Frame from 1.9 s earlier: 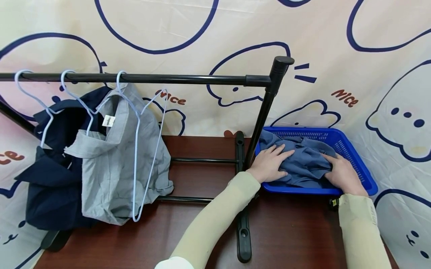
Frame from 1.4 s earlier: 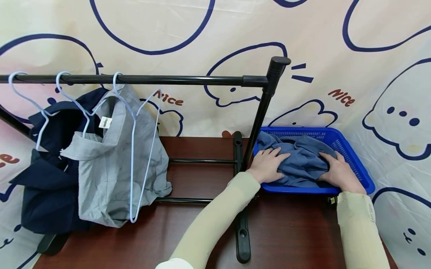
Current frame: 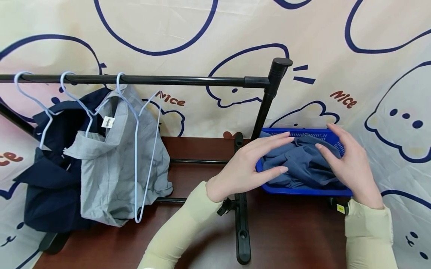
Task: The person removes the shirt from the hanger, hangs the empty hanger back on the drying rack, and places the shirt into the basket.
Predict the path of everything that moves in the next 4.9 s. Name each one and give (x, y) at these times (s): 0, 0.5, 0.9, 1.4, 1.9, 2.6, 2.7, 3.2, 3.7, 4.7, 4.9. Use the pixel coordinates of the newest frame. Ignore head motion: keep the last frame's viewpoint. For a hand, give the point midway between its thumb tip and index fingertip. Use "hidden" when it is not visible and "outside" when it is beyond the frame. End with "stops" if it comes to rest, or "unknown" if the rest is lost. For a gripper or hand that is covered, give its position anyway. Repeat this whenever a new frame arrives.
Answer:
left hand: (285, 156) (256, 161) (231, 161) (209, 159) (192, 159) (171, 160) (167, 160) (151, 154) (132, 148) (77, 134) (79, 137)
right hand: (318, 135) (306, 136) (293, 140) (273, 138) (252, 124) (214, 89) (210, 87) (206, 79) stops

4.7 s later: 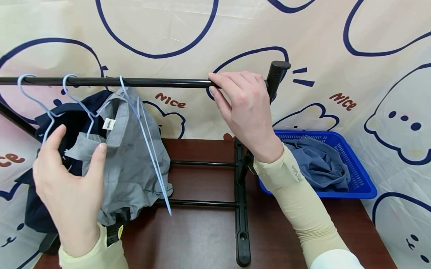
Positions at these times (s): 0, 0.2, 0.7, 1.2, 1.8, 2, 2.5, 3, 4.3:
gray shirt: (126, 162) (126, 162) (126, 159) (127, 157) (125, 151) (124, 149) (124, 150) (130, 160) (156, 171)
light blue wire hanger: (95, 127) (95, 127) (95, 128) (93, 128) (86, 123) (82, 122) (75, 127) (86, 138) (142, 156)
left hand: (78, 135) (80, 138) (84, 149) (79, 147) (67, 140) (64, 139) (55, 147) (67, 159) (124, 167)

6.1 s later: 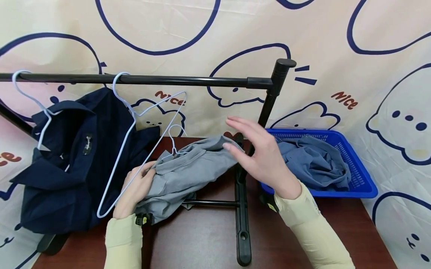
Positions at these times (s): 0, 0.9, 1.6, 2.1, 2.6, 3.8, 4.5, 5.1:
gray shirt: (185, 174) (183, 191) (215, 199) (239, 204) (243, 209) (226, 204) (222, 207) (228, 211)
light blue wire hanger: (178, 161) (179, 176) (208, 182) (235, 183) (240, 185) (223, 179) (232, 181) (238, 186)
left hand: (152, 163) (150, 176) (180, 181) (203, 184) (204, 186) (193, 178) (205, 181) (214, 185)
right hand: (222, 134) (213, 177) (249, 193) (281, 193) (288, 196) (264, 186) (253, 183) (247, 176)

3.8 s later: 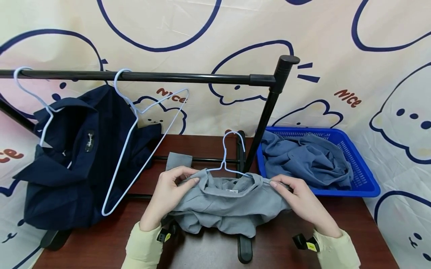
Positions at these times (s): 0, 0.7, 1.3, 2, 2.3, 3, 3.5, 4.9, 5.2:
gray shirt: (227, 202) (224, 206) (229, 209) (230, 208) (234, 207) (241, 201) (240, 198) (239, 201) (241, 204)
light blue wire hanger: (224, 177) (234, 179) (239, 184) (243, 182) (250, 180) (267, 169) (271, 168) (259, 162) (256, 164)
left hand: (195, 176) (206, 179) (215, 183) (213, 183) (209, 182) (192, 176) (180, 177) (198, 182) (217, 183)
right hand: (266, 184) (254, 182) (248, 174) (250, 176) (257, 173) (276, 168) (280, 167) (271, 163) (270, 163)

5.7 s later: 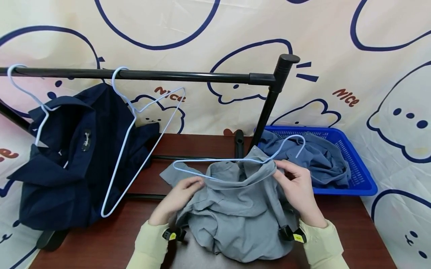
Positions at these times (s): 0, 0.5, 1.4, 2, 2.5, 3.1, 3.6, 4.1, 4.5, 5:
gray shirt: (234, 210) (231, 211) (234, 217) (233, 219) (234, 219) (232, 216) (229, 215) stops
light blue wire hanger: (251, 168) (246, 171) (229, 175) (226, 178) (223, 178) (212, 178) (196, 179) (182, 183) (168, 185) (146, 185)
left hand: (200, 182) (167, 155) (219, 172) (225, 170) (221, 167) (208, 161) (192, 157) (174, 159) (160, 161) (132, 162)
right hand: (266, 167) (257, 170) (234, 174) (228, 176) (229, 176) (234, 176) (239, 175) (242, 174) (244, 174) (251, 180)

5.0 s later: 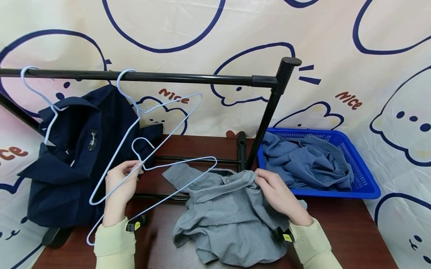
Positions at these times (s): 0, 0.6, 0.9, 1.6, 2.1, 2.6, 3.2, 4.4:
light blue wire hanger: (150, 185) (136, 182) (129, 182) (119, 177) (112, 169) (102, 158) (90, 133) (108, 128)
left hand: (136, 162) (117, 161) (109, 162) (96, 157) (84, 150) (68, 138) (54, 106) (83, 102)
right hand: (253, 181) (247, 169) (246, 160) (233, 114) (220, 86) (215, 78) (215, 76) unknown

